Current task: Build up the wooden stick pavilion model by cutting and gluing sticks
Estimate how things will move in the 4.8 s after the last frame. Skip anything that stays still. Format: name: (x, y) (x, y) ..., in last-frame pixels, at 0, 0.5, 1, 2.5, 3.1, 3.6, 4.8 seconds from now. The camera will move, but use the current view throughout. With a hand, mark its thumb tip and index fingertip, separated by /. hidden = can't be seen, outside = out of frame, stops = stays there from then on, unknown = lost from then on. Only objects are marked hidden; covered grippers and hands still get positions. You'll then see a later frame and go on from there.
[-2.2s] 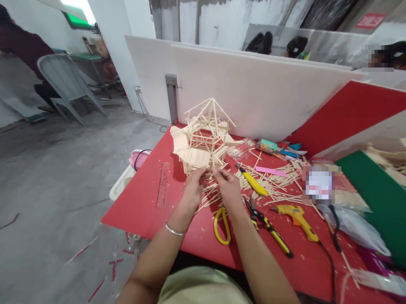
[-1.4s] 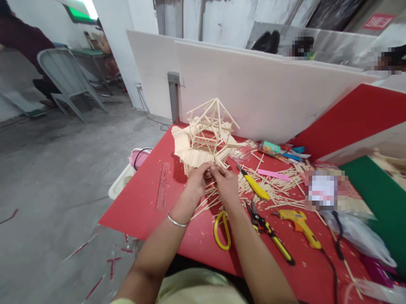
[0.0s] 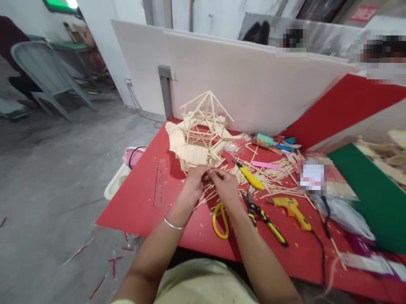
short wooden stick: (209, 169) (223, 190) (230, 198) (228, 206) (228, 206) (232, 208) (225, 207)
black and yellow snips: (258, 213) (256, 216) (270, 225) (242, 221) (243, 222) (250, 225) (243, 229)
left hand: (213, 166)/(212, 167) (228, 193)/(226, 192) (237, 202)/(232, 198) (231, 208)/(234, 206) (229, 208)/(235, 209) (231, 210)/(234, 207) (226, 209)/(230, 208)
right hand: (209, 171)/(205, 173) (245, 228)/(258, 210) (267, 230)/(262, 219) (235, 232)/(242, 209) (235, 235)/(241, 209) (237, 236)/(238, 220) (233, 241)/(234, 216)

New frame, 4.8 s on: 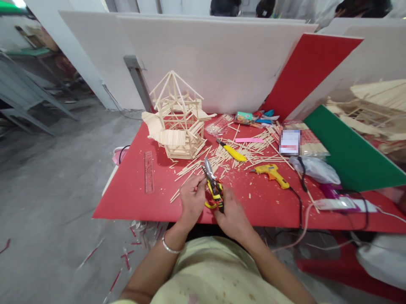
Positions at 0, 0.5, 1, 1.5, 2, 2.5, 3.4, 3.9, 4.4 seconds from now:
short wooden stick: (205, 178) (204, 178) (203, 178) (208, 177) (200, 175) (203, 174) (204, 169) (206, 171) (197, 186)
black and yellow snips: (215, 188) (214, 187) (214, 187) (219, 187) (233, 184) (246, 190) stops
yellow utility knife: (233, 152) (233, 152) (233, 152) (233, 152) (233, 152) (233, 152) (221, 173) (222, 175) (259, 160)
left hand: (205, 179)/(210, 178) (205, 180)/(210, 180) (205, 179)/(208, 178) (208, 178)/(212, 177) (205, 175)/(204, 174) (207, 174)/(206, 174) (208, 170)/(207, 172) (211, 172)/(209, 175) (203, 186)/(202, 188)
right hand: (218, 206)/(216, 186) (219, 206)/(216, 185) (218, 205)/(218, 183) (220, 201)/(221, 182) (233, 197)/(239, 180) (232, 166)/(232, 157) (224, 180)/(223, 167) (227, 183)/(224, 170) (254, 168)/(249, 159)

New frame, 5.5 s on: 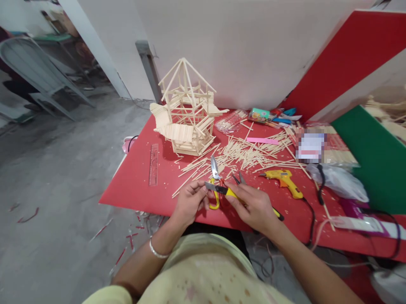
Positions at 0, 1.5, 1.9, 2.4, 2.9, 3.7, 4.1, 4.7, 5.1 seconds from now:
short wooden stick: (207, 186) (193, 139) (193, 131) stops
yellow utility knife: (227, 192) (238, 154) stops
left hand: (212, 186)/(209, 188) (192, 140)/(193, 145) (193, 133)/(197, 137) stops
right hand: (230, 199)/(225, 184) (194, 147)/(193, 153) (192, 138)/(191, 143) (192, 140)/(190, 145) (191, 141)/(189, 142) (192, 143)/(190, 142) stops

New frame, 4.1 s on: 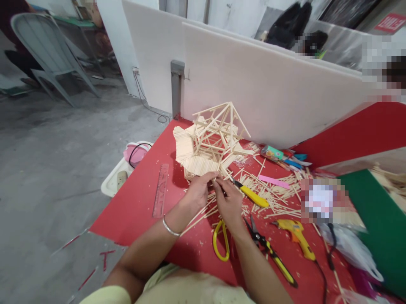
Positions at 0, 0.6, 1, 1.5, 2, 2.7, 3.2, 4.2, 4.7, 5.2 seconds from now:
short wooden stick: (218, 172) (218, 172) (218, 172) (218, 173) (218, 180) (241, 202) (240, 201) (239, 203) (243, 206) (244, 206)
yellow utility knife: (252, 195) (252, 195) (252, 195) (252, 195) (252, 195) (252, 195) (252, 195) (258, 209) (254, 218) (257, 220)
yellow hot glue gun: (294, 231) (294, 231) (294, 231) (294, 231) (294, 231) (294, 229) (299, 232) (335, 254) stops
left hand: (219, 175)/(218, 175) (219, 175)/(218, 174) (218, 174)/(218, 174) (218, 173)/(218, 174) (220, 177)/(216, 178) (244, 210)/(240, 209) (241, 209)/(240, 209) (242, 208)/(239, 208) (248, 212)/(243, 215) (250, 215)/(244, 216)
right hand: (216, 184)/(211, 180) (216, 184)/(212, 179) (216, 184)/(212, 178) (216, 184)/(212, 179) (218, 196)/(215, 187) (300, 236)/(302, 228) (299, 232)/(299, 219) (259, 219)/(256, 203) (255, 226)/(255, 209) (259, 227)/(258, 210)

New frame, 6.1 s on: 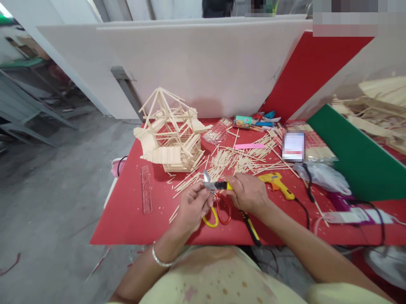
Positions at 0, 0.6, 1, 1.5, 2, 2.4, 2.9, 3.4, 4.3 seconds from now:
short wooden stick: (208, 188) (199, 186) (200, 188) (201, 195) (197, 191) (198, 192) (194, 180) (192, 177) (182, 156)
yellow utility knife: (226, 186) (222, 188) (219, 189) (223, 191) (219, 192) (220, 191) (226, 159) (224, 163) (232, 168)
left hand: (212, 187)/(212, 191) (198, 190)/(199, 194) (203, 189)/(203, 193) (200, 201)/(200, 206) (202, 192)/(203, 197) (202, 195)/(202, 199) (197, 186)/(197, 191) (194, 180)/(193, 182) (181, 157)/(183, 158)

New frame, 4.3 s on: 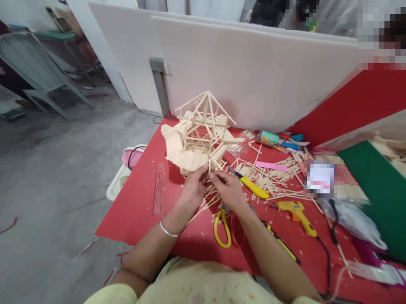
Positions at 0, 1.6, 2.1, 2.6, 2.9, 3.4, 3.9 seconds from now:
short wooden stick: (209, 165) (209, 163) (208, 168) (209, 167) (210, 165) (209, 168) (210, 174)
yellow hot glue gun: (296, 211) (296, 211) (296, 211) (297, 202) (280, 157) (238, 141) (232, 142)
left hand: (209, 167)/(209, 168) (210, 166)/(210, 166) (210, 165)/(208, 166) (209, 165)/(209, 166) (209, 166)/(210, 167) (210, 169)/(208, 173) (212, 174)/(210, 177)
right hand: (209, 174)/(205, 177) (208, 172)/(203, 173) (240, 182)/(236, 181) (299, 208)/(303, 204) (284, 168)/(283, 162) (241, 152)/(250, 139) (239, 151)/(244, 140)

